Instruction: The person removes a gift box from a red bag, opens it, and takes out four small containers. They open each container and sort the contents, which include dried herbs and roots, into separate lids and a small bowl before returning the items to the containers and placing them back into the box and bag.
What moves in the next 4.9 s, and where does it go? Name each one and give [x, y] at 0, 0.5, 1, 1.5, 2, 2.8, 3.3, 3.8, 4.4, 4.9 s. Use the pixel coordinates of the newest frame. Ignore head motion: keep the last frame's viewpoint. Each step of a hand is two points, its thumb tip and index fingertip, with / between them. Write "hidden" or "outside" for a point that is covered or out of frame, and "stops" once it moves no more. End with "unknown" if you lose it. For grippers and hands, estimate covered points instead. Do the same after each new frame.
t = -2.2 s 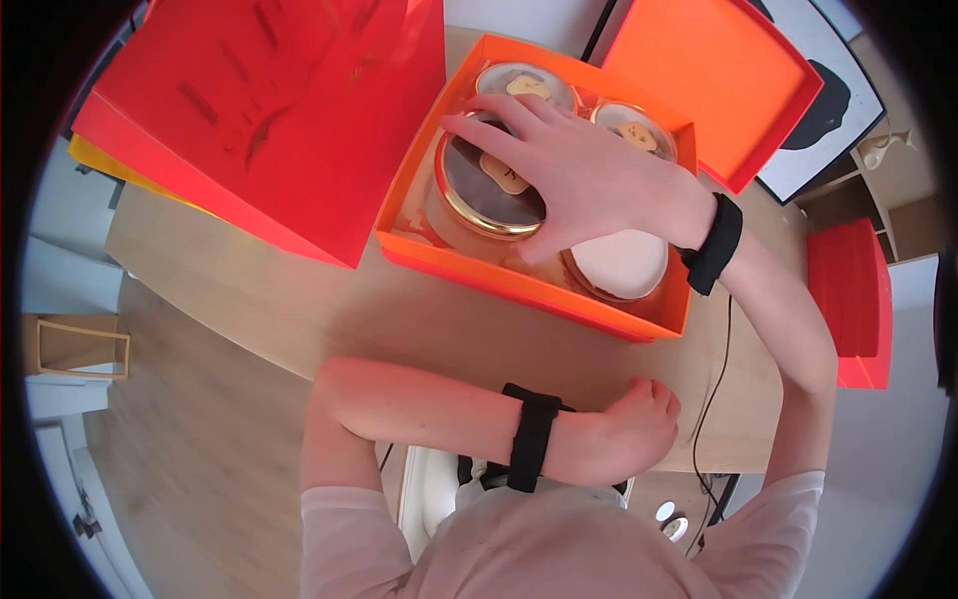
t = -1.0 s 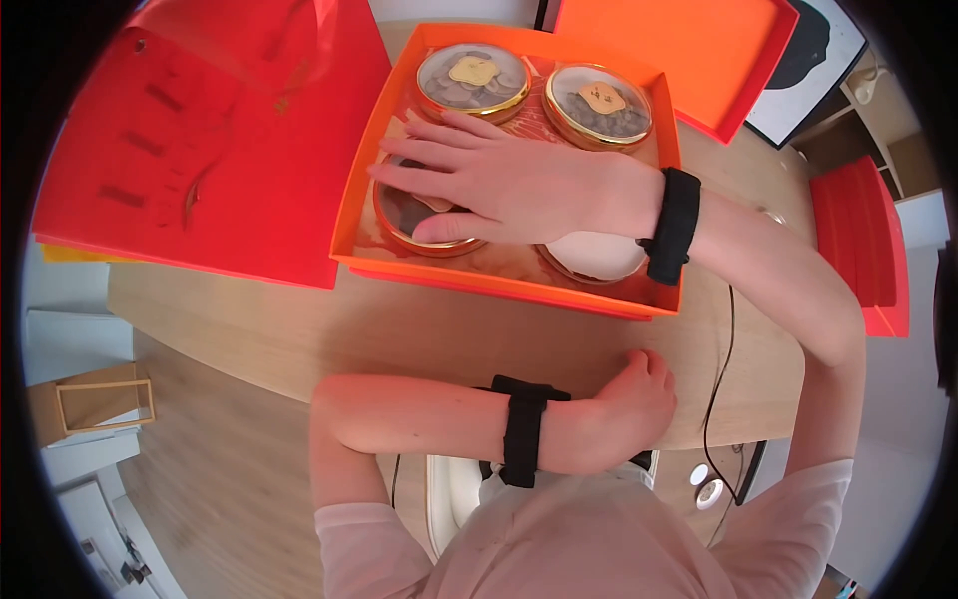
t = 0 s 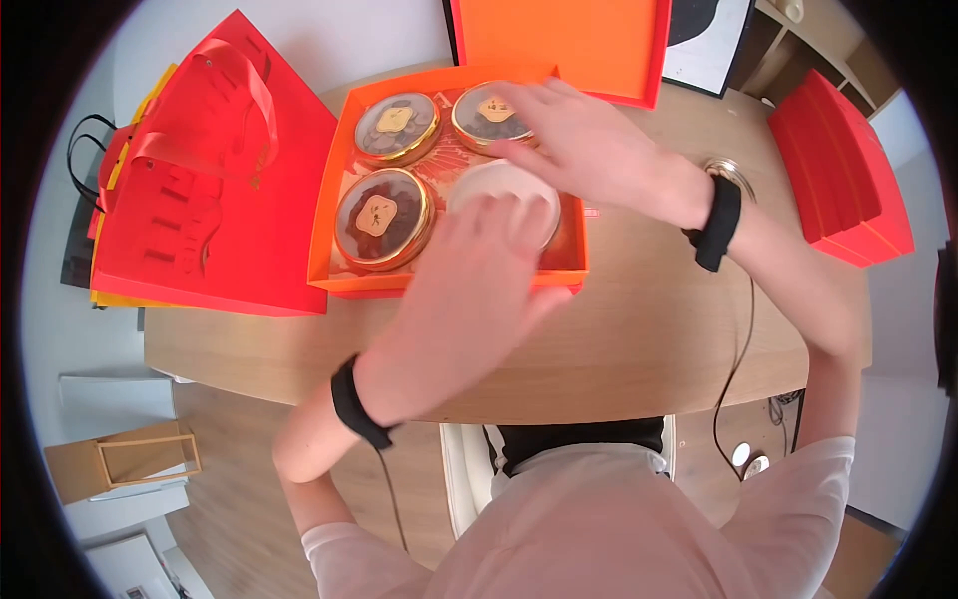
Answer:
white paper bowl: [504, 204] [512, 204] [508, 202] [508, 198] [509, 173] [691, 327] stops
clear round lid with gold rim: [724, 180] [724, 180] [724, 180] [724, 180] [724, 180] [717, 192] [654, 215] [659, 215] [654, 214] [670, 219]
left hand: [564, 293]/[537, 208] [540, 251]/[504, 160] [538, 248]/[504, 150] [533, 243]/[516, 156] [544, 223]/[515, 125] [691, 370]/[708, 291] [681, 303]/[675, 269] [650, 254]/[652, 236] [683, 270]/[665, 249] [669, 263]/[673, 248]
right hand: [493, 147]/[492, 88] [564, 175]/[578, 123] [570, 180]/[581, 129] [569, 181]/[582, 129] [567, 179]/[579, 123] [744, 186]/[737, 177] [692, 210]/[679, 188] [690, 204]/[690, 179] [680, 219]/[670, 200] [702, 208]/[683, 197]

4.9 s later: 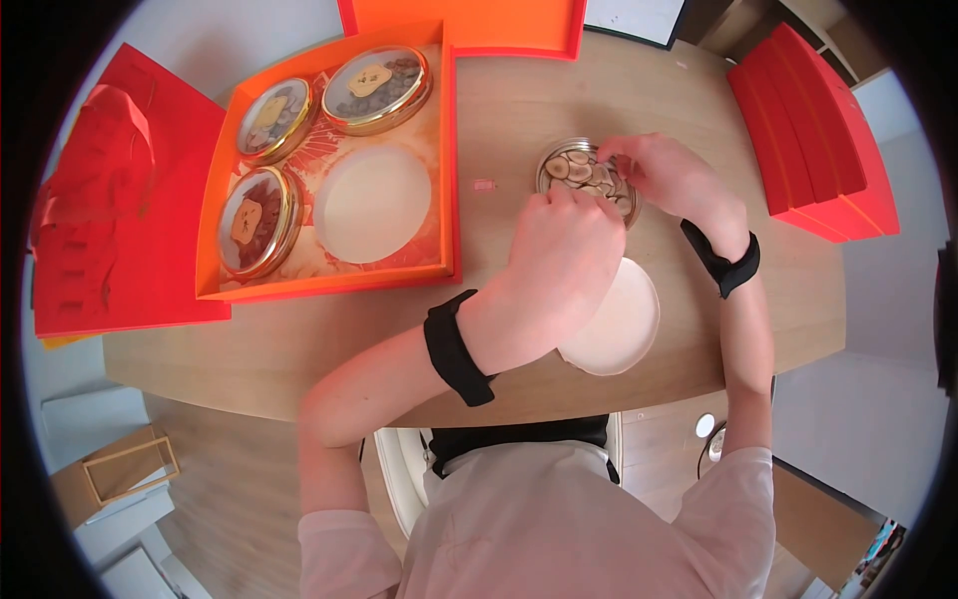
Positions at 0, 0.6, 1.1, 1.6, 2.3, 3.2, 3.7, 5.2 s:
left hand: [575, 241]/[581, 222] [568, 218]/[576, 201] [579, 210]/[584, 201] [622, 276]/[624, 263] [557, 282]/[560, 272] [570, 217]/[570, 205] [565, 215]/[567, 202] [568, 213]/[585, 191]
right hand: [632, 171]/[606, 159] [612, 189]/[607, 169] [618, 176]/[613, 171] [622, 152]/[622, 150] [634, 298]/[636, 286] [603, 198]/[608, 187] [608, 169]/[611, 164] [623, 188]/[614, 159]

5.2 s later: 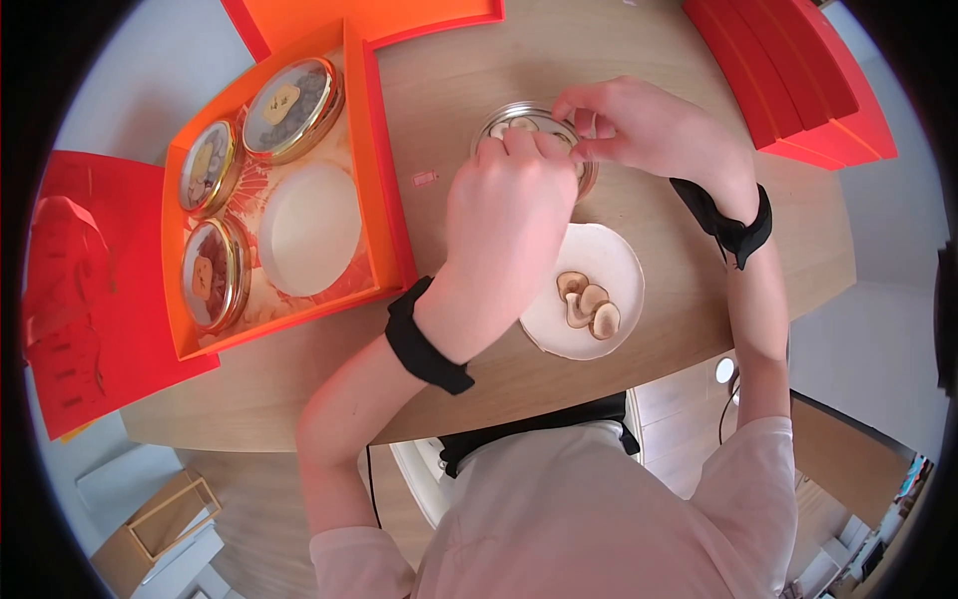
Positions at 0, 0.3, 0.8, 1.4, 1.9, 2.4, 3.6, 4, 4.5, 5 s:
left hand: [517, 191]/[530, 163] [565, 292]/[585, 270] [594, 290]/[581, 277] [540, 197]/[526, 186] [534, 195]/[520, 165] [520, 200]/[519, 180] [589, 351]/[589, 326] [583, 318]/[581, 299] [553, 202]/[540, 185] [526, 200]/[524, 175]
right hand: [579, 147]/[563, 116] [574, 170]/[555, 129] [569, 174]/[567, 142] [569, 157]/[569, 148] [601, 166]/[608, 154] [592, 184]/[576, 138] [546, 195]/[546, 151] [563, 189]/[559, 156] [562, 180]/[568, 160] [571, 184]/[570, 160]

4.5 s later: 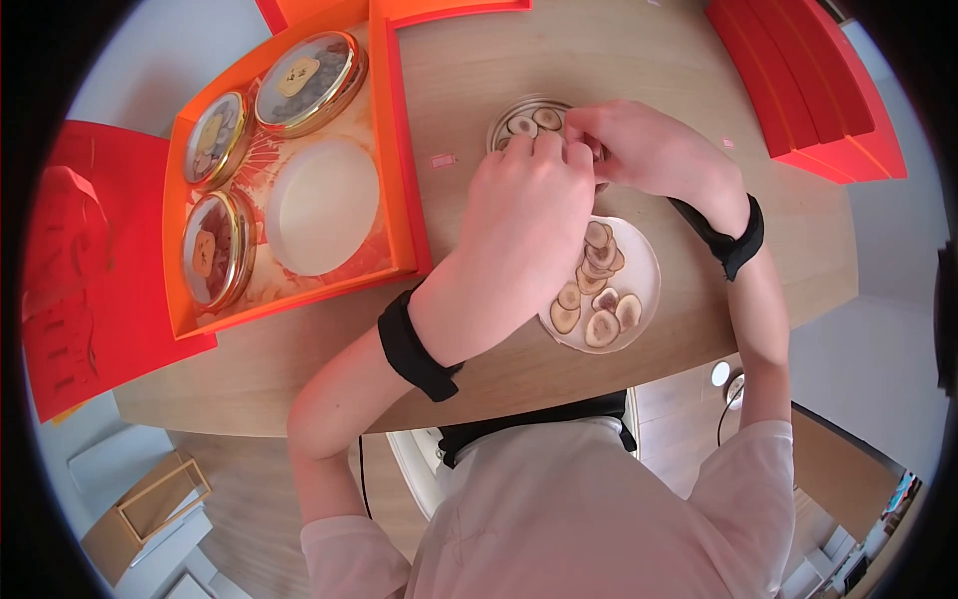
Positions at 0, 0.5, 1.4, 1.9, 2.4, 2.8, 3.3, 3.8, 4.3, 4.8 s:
left hand: [576, 193]/[564, 175] [548, 189]/[547, 163] [543, 198]/[542, 194] [532, 192]/[537, 183] [594, 248]/[599, 233] [604, 303]/[598, 292] [577, 208]/[576, 186] [524, 191]/[521, 171] [521, 198]/[523, 188] [519, 198]/[523, 186]
right hand: [583, 172]/[590, 153] [591, 177]/[592, 153] [617, 193]/[622, 165] [635, 189]/[622, 145] [615, 157]/[604, 116] [582, 172]/[574, 130] [573, 171]/[581, 147] [566, 179]/[567, 148] [561, 170]/[569, 156] [598, 138]/[600, 133]

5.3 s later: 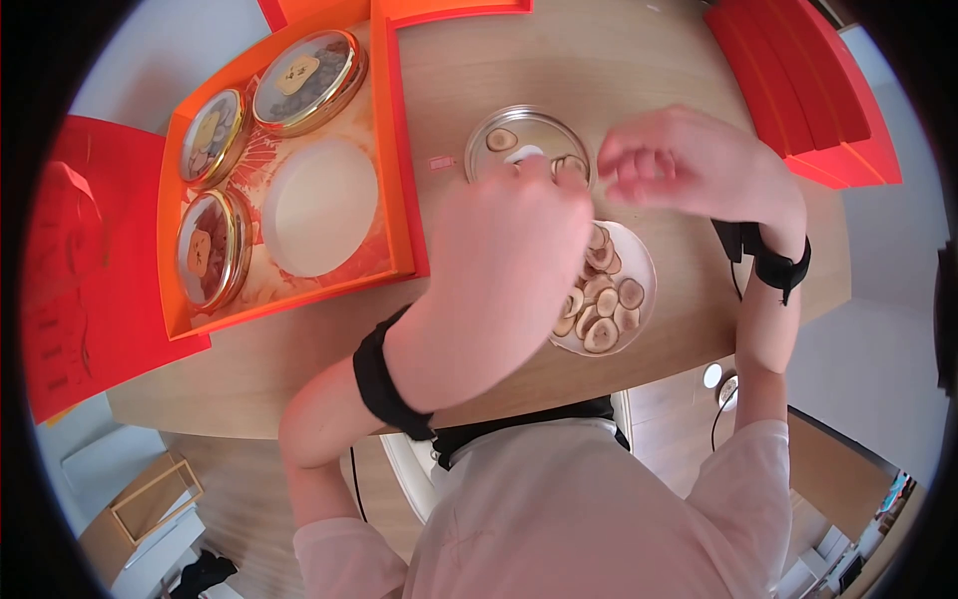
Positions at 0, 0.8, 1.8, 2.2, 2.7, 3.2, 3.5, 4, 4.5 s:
left hand: [537, 225]/[545, 211] [525, 202]/[528, 178] [592, 370]/[601, 352] [580, 355]/[597, 339] [565, 225]/[579, 199] [521, 200]/[525, 188] [525, 205]/[524, 191] [582, 242]/[607, 211] [546, 200]/[536, 160]
right hand: [617, 203]/[616, 177] [581, 186]/[574, 160] [603, 220]/[596, 208] [584, 206]/[575, 171] [579, 176]/[570, 153] [572, 188]/[576, 164] [567, 179]/[574, 163] stops

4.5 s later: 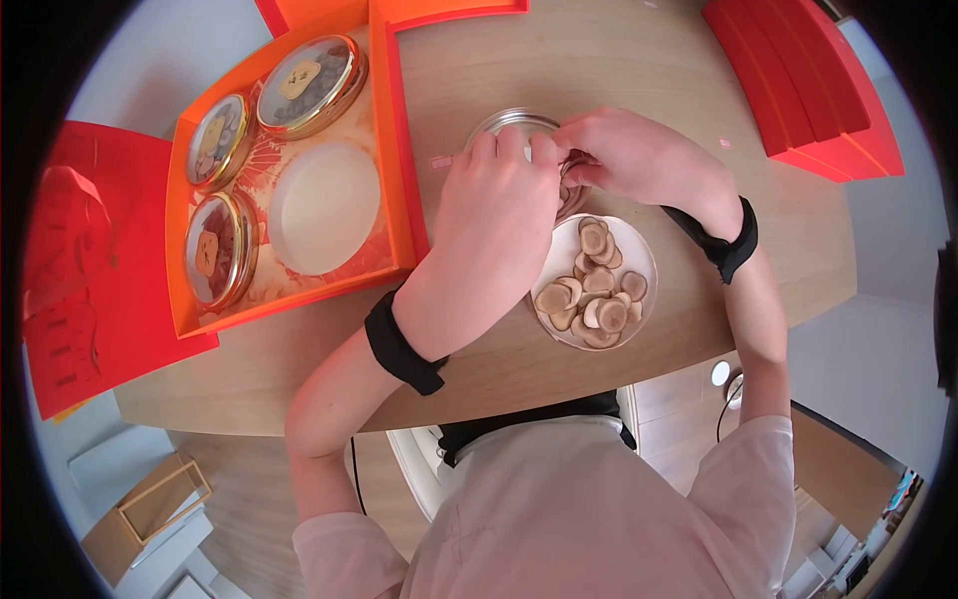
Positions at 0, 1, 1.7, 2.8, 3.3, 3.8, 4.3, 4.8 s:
left hand: [545, 197]/[534, 157] [510, 199]/[515, 167] [518, 200]/[509, 177] [509, 207]/[511, 193] [514, 205]/[509, 184] [510, 197]/[514, 181] [514, 195]/[520, 177] [585, 242]/[600, 214]
right hand: [568, 172]/[567, 165] [562, 200]/[549, 175] [561, 195]/[563, 177] [564, 175]/[541, 143] [564, 181]/[537, 144] [563, 182]/[537, 142] [564, 181]/[536, 141] [568, 176]/[537, 142]

